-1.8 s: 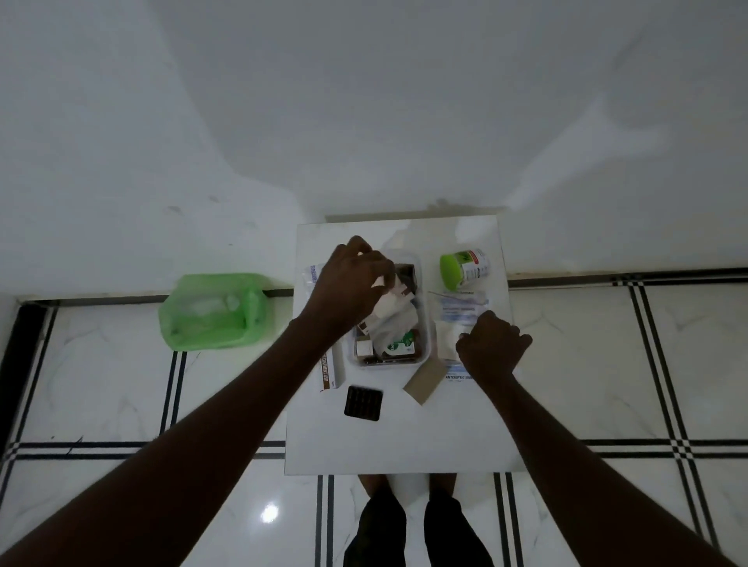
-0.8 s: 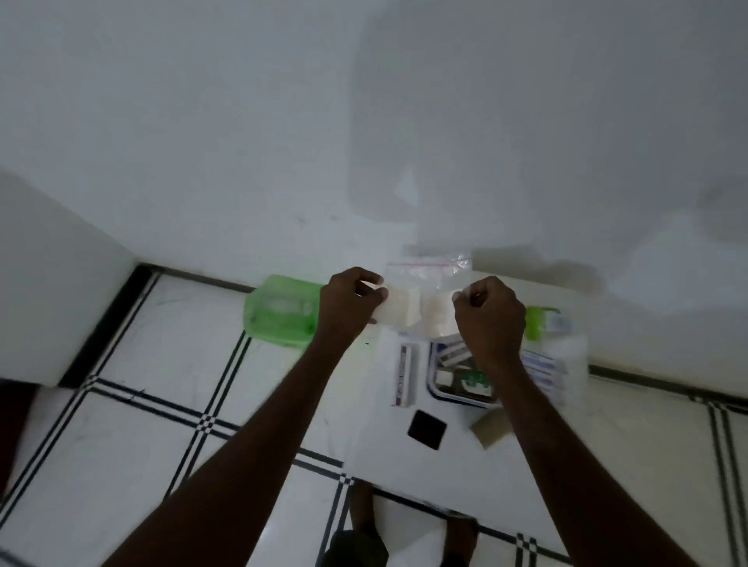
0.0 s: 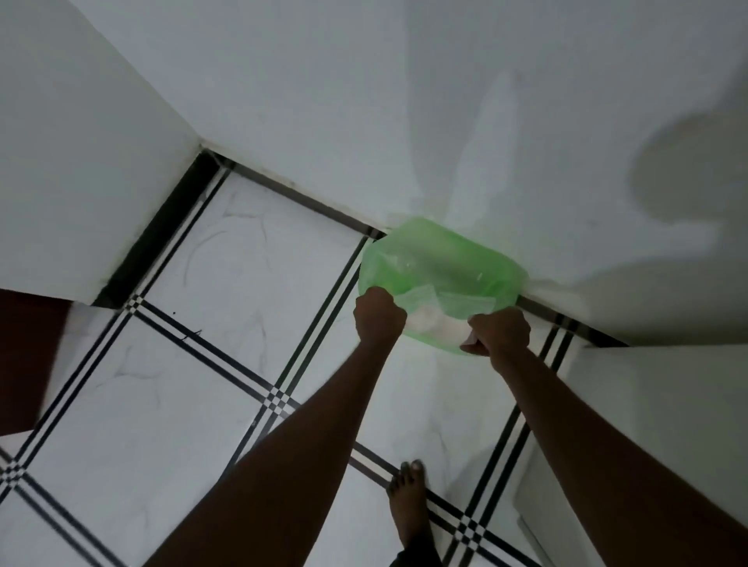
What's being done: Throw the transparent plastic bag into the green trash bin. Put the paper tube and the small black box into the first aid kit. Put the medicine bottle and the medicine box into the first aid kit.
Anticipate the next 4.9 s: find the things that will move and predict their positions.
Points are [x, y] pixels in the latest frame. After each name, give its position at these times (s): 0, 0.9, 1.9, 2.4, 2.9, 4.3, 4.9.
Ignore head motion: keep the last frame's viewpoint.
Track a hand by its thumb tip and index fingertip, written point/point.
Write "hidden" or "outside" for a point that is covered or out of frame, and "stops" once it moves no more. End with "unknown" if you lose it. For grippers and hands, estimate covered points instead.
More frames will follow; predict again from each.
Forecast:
clear plastic bag with white roll: [421, 314] hidden [492, 338] stops
left hand: [395, 318]/[393, 306] [488, 305]/[493, 296] unknown
right hand: [469, 322]/[480, 328] [559, 337]/[556, 338] outside unknown

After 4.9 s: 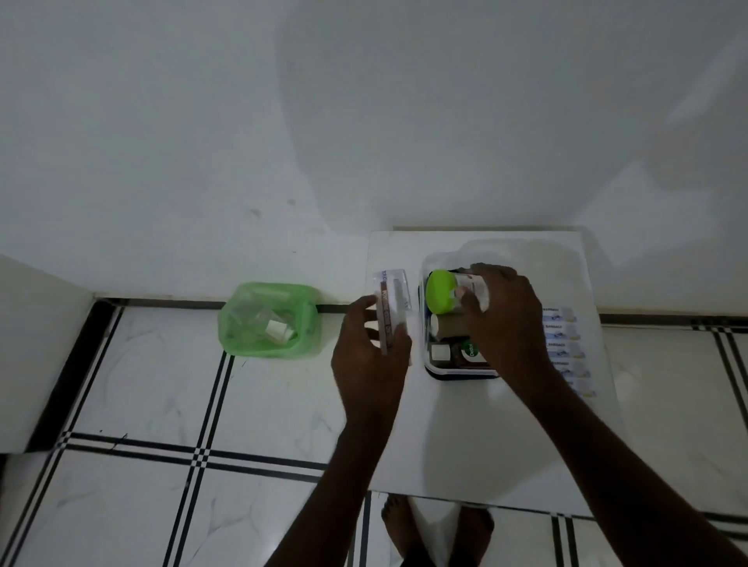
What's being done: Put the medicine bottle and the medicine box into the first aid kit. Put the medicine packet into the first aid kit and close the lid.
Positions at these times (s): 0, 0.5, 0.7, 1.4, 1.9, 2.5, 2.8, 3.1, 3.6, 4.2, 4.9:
green-capped medicine bottle: [456, 292] [472, 291] [476, 286] [466, 286] [465, 282] [465, 282] [465, 282] [465, 282] [465, 282] hidden hidden
long white and red medicine box: [387, 313] [520, 299] [517, 297] [500, 291] [497, 286] [509, 290] [509, 290] [509, 290] [509, 290] hidden hidden
silver medicine blister packet: [399, 290] [399, 290] [399, 290] [397, 290] [396, 290] [372, 263] [465, 312] [469, 314] [468, 314] hidden hidden
strip of blue and white bandage packets: [565, 350] [565, 350] [565, 350] [565, 350] [565, 350] [565, 350] [565, 350] [571, 337] [591, 311] [469, 315] [458, 310]
left hand: [402, 328]/[378, 300] [452, 307]/[453, 257] [459, 298]/[456, 259] [442, 308]/[436, 265] [388, 286]/[382, 274] [391, 283]/[384, 289] [471, 341]/[461, 328] [471, 321]/[436, 308] [442, 301]/[428, 273] [431, 305]/[413, 286] [413, 310]/[418, 307]
right hand: [463, 288]/[474, 271] [519, 281]/[529, 271] [510, 276]/[520, 272] [490, 314]/[509, 276] [480, 310]/[499, 275] [469, 323]/[486, 288] [526, 316]/[540, 308] [534, 363]/[596, 345] [572, 301]/[579, 297] [475, 308]/[495, 295] [535, 330]/[538, 333]

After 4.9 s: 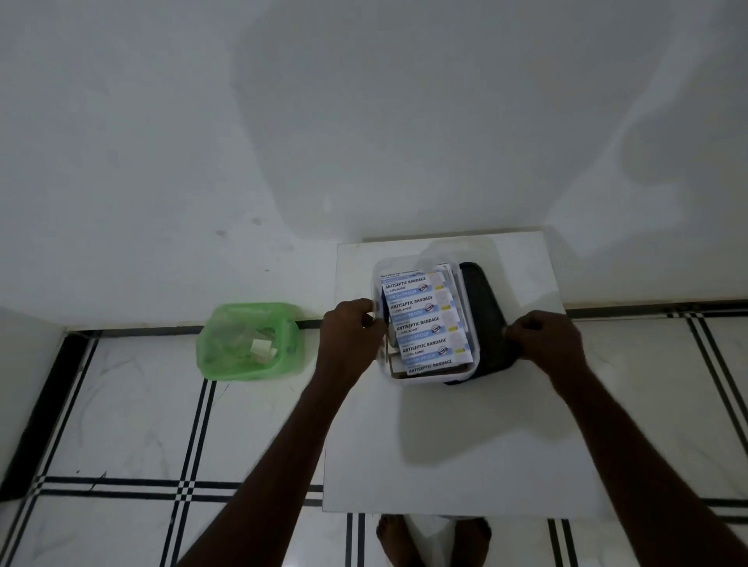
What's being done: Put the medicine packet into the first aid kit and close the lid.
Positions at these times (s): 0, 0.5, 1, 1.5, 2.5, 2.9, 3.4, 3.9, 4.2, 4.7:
black first aid lid: [489, 319] [457, 302] [448, 312] [438, 311] [439, 313] [438, 311] [439, 311] [441, 315] stops
clear plastic first aid container: [425, 320] [414, 339] [412, 354] hidden hidden hidden hidden hidden hidden hidden
left hand: [377, 322]/[384, 319] [400, 319]/[399, 315] [413, 319]/[394, 304] [398, 310]/[399, 312] [398, 311]/[394, 313] [411, 358]/[403, 356] [393, 258]/[401, 280] [392, 257]/[400, 281] [393, 266]/[400, 276] [411, 292]/[415, 288]
right hand: [503, 333]/[506, 335] [428, 338]/[432, 316] [486, 315]/[499, 300] [478, 310]/[485, 301] [470, 319]/[484, 326] [477, 349]/[479, 352] [475, 248]/[474, 279] [465, 246]/[464, 270] [475, 261]/[464, 282] [469, 288]/[463, 295]

